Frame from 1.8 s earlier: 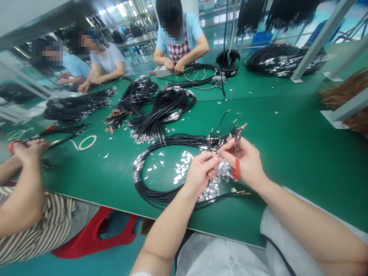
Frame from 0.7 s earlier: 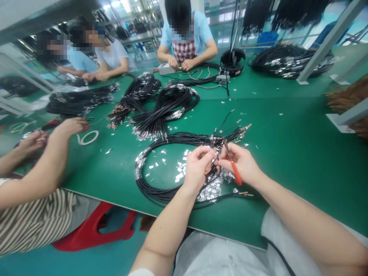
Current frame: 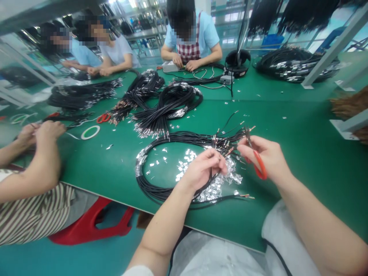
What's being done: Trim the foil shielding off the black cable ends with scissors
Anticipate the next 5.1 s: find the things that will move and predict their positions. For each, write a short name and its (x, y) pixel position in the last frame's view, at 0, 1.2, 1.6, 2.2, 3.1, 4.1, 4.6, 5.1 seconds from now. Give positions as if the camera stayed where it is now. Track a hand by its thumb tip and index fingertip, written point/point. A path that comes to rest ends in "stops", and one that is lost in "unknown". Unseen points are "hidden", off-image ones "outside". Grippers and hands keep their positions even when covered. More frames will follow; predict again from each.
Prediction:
red-handled scissors: (255, 154) (243, 153) (244, 155) (240, 155) (232, 167) (245, 160) (242, 159) (241, 158)
left hand: (221, 156)/(217, 161) (231, 161)/(228, 159) (231, 161)/(227, 165) (225, 156)/(222, 162) (216, 151)/(213, 154) (227, 160)/(223, 160) (227, 160)/(219, 161) (226, 159)/(224, 163)
right hand: (236, 147)/(240, 151) (230, 150)/(235, 145) (229, 152)/(236, 149) (225, 154)/(233, 149) (219, 163)/(223, 160) (230, 155)/(232, 151) (229, 152)/(231, 151) (230, 150)/(235, 151)

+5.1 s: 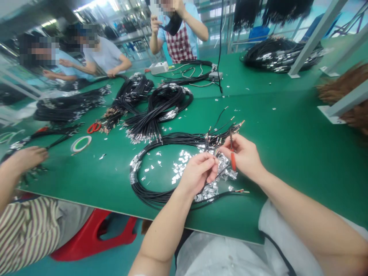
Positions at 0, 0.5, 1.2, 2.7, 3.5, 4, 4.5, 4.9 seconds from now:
red-handled scissors: (232, 153) (220, 165) (220, 162) (226, 169) (234, 154) (233, 153) (226, 164) (225, 164)
left hand: (216, 156)/(216, 160) (210, 153)/(205, 157) (206, 149)/(205, 154) (202, 149)/(203, 154) (222, 159)/(219, 163) (215, 156)/(214, 157) (208, 153)/(205, 153) (209, 154)/(206, 154)
right hand: (221, 147)/(226, 147) (204, 164)/(216, 161) (207, 161)/(216, 159) (210, 162)/(216, 169) (217, 151)/(221, 147) (215, 152)/(220, 148) (213, 162)/(218, 156) (213, 164)/(218, 157)

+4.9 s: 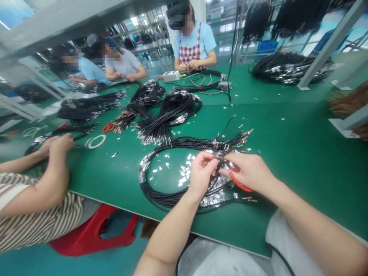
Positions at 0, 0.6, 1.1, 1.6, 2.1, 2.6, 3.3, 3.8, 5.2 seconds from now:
red-handled scissors: (233, 171) (238, 166) (241, 165) (242, 163) (236, 169) (231, 171) (230, 175) (241, 176) (280, 150)
left hand: (218, 159)/(215, 160) (211, 155)/(208, 156) (223, 162)/(221, 163) (230, 166)/(228, 170) (222, 163)/(221, 164) (219, 160)/(218, 161) (218, 158)/(217, 161) (215, 157)/(213, 162) (163, 209)/(173, 195)
right hand: (221, 170)/(226, 164) (226, 161)/(229, 158) (224, 160)/(229, 154) (225, 161)/(230, 155) (225, 161)/(227, 158) (216, 166)/(223, 161) (218, 169)/(223, 168) (220, 168)/(229, 173) (276, 143)/(280, 139)

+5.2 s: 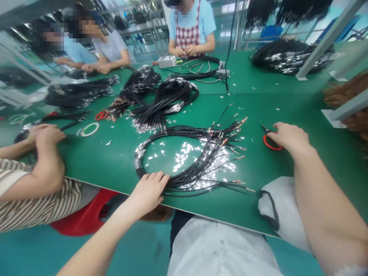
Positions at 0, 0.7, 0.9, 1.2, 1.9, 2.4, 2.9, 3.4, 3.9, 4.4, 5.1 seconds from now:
looped black cable bundle with copper tips: (178, 131) (180, 138) (183, 129) (180, 127) (197, 102) (243, 106) (258, 71) (249, 88) (249, 88) (249, 88) (239, 78)
left hand: (158, 191)/(168, 179) (155, 156)/(153, 155) (157, 140)/(149, 142) (162, 134)/(152, 135) (183, 118)/(176, 123) (234, 82)/(235, 82) (192, 122)/(190, 113) (189, 129)/(190, 126) (166, 105)/(164, 102) (252, 113)/(252, 92) (231, 83)/(225, 86)

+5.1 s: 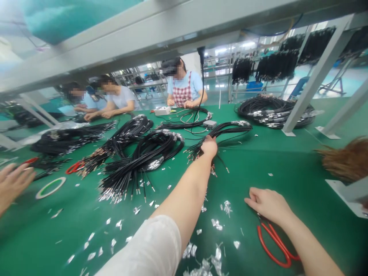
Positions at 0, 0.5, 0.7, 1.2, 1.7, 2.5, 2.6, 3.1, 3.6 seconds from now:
looped black cable bundle with foil tips: (141, 159) (141, 159) (141, 159) (141, 159) (142, 155) outside outside (192, 229) (210, 191)
left hand: (215, 137)/(210, 138) (226, 146)/(218, 140) (199, 143)/(199, 144) (147, 165)/(145, 153) (145, 164)/(145, 158) (153, 235)/(151, 216) (187, 260)/(178, 229) (172, 190)/(168, 189) (176, 196)/(174, 170)
right hand: (248, 197)/(256, 204) (247, 195)/(258, 203) (246, 193)/(260, 202) (247, 192)/(260, 202) (246, 192)/(258, 201) outside/(182, 217) (190, 248)/(199, 218) (222, 188)/(224, 186) (230, 189)/(229, 177)

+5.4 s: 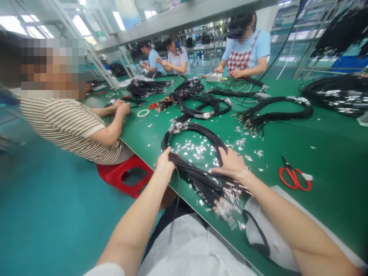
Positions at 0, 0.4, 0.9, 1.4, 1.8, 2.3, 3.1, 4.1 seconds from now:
red-handled scissors: (292, 174) (292, 174) (292, 174) (292, 174) (292, 174) (288, 174) (272, 156) (274, 153)
left hand: (170, 146)/(169, 149) (173, 167)/(167, 159) (187, 198)/(194, 176) (201, 185)/(193, 171) (203, 178)/(201, 167) (247, 173)/(242, 165) (243, 136)/(240, 129) (221, 169)/(233, 160)
right hand: (214, 167)/(219, 148) (241, 150)/(234, 137) (246, 146)/(243, 140) (225, 160)/(219, 154) (241, 152)/(238, 144) (289, 170)/(288, 165) (272, 156)/(270, 152) (273, 157)/(268, 155)

